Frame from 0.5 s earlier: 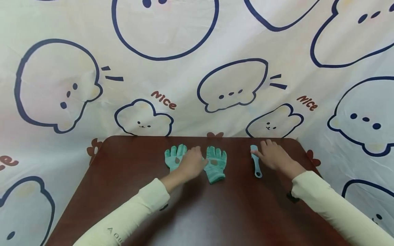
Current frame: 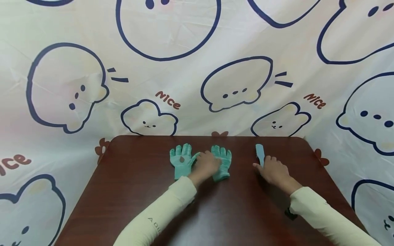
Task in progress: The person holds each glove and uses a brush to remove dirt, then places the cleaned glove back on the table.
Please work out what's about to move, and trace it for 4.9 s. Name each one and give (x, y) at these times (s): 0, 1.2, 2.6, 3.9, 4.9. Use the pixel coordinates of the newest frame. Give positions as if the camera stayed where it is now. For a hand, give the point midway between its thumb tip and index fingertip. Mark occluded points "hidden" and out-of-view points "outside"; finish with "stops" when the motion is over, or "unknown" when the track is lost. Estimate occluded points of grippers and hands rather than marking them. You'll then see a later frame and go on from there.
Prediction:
mint green glove: (221, 163) (223, 164) (224, 165) (230, 150) (232, 160)
light blue brush: (261, 156) (261, 157) (260, 156) (261, 154) (254, 149)
left hand: (210, 158) (214, 160) (218, 159) (219, 143) (222, 149)
right hand: (258, 164) (259, 162) (260, 161) (258, 160) (251, 155)

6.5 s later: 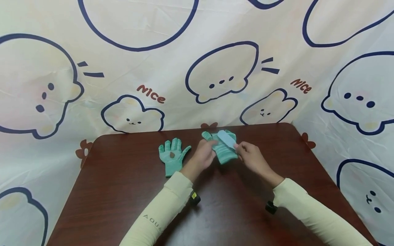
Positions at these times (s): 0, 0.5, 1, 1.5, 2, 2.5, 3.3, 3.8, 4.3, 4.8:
mint green glove: (223, 147) (222, 146) (225, 147) (225, 146) (225, 140) (217, 144) (219, 142) (220, 144) (222, 140) (218, 141)
light blue brush: (231, 143) (240, 140) (236, 141) (235, 141) (237, 138) (230, 140) (243, 129) (225, 140) (235, 136) (226, 139)
right hand: (232, 149) (241, 146) (237, 147) (237, 147) (238, 144) (232, 146) (240, 135) (226, 146) (233, 142) (226, 146)

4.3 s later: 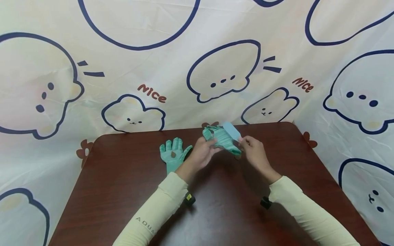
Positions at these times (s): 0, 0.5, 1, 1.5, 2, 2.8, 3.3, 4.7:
light blue brush: (236, 136) (228, 139) (243, 133) (230, 137) (239, 132) (232, 134) (237, 131) (235, 134)
right hand: (235, 141) (228, 146) (240, 139) (230, 144) (238, 137) (232, 141) (237, 136) (235, 140)

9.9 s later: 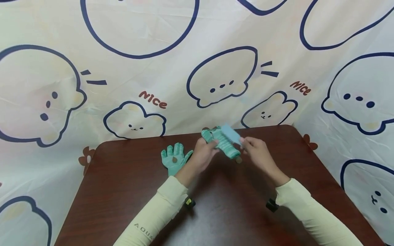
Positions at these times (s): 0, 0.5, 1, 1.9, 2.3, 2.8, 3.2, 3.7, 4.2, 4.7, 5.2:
light blue brush: (236, 138) (239, 136) (236, 141) (245, 136) (234, 140) (233, 140) (232, 140) (233, 141) (235, 138) (240, 134) (231, 141)

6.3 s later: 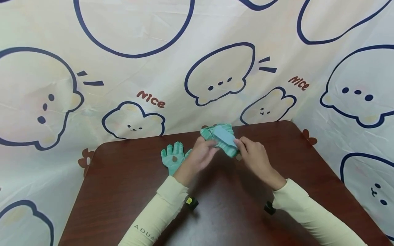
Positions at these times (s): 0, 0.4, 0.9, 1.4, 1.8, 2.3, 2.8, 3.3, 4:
light blue brush: (230, 139) (237, 132) (230, 138) (233, 133) (231, 135) (231, 135) (240, 128) (227, 134) (236, 128)
right hand: (233, 145) (239, 136) (232, 144) (234, 137) (233, 141) (231, 141) (239, 133) (228, 139) (236, 135)

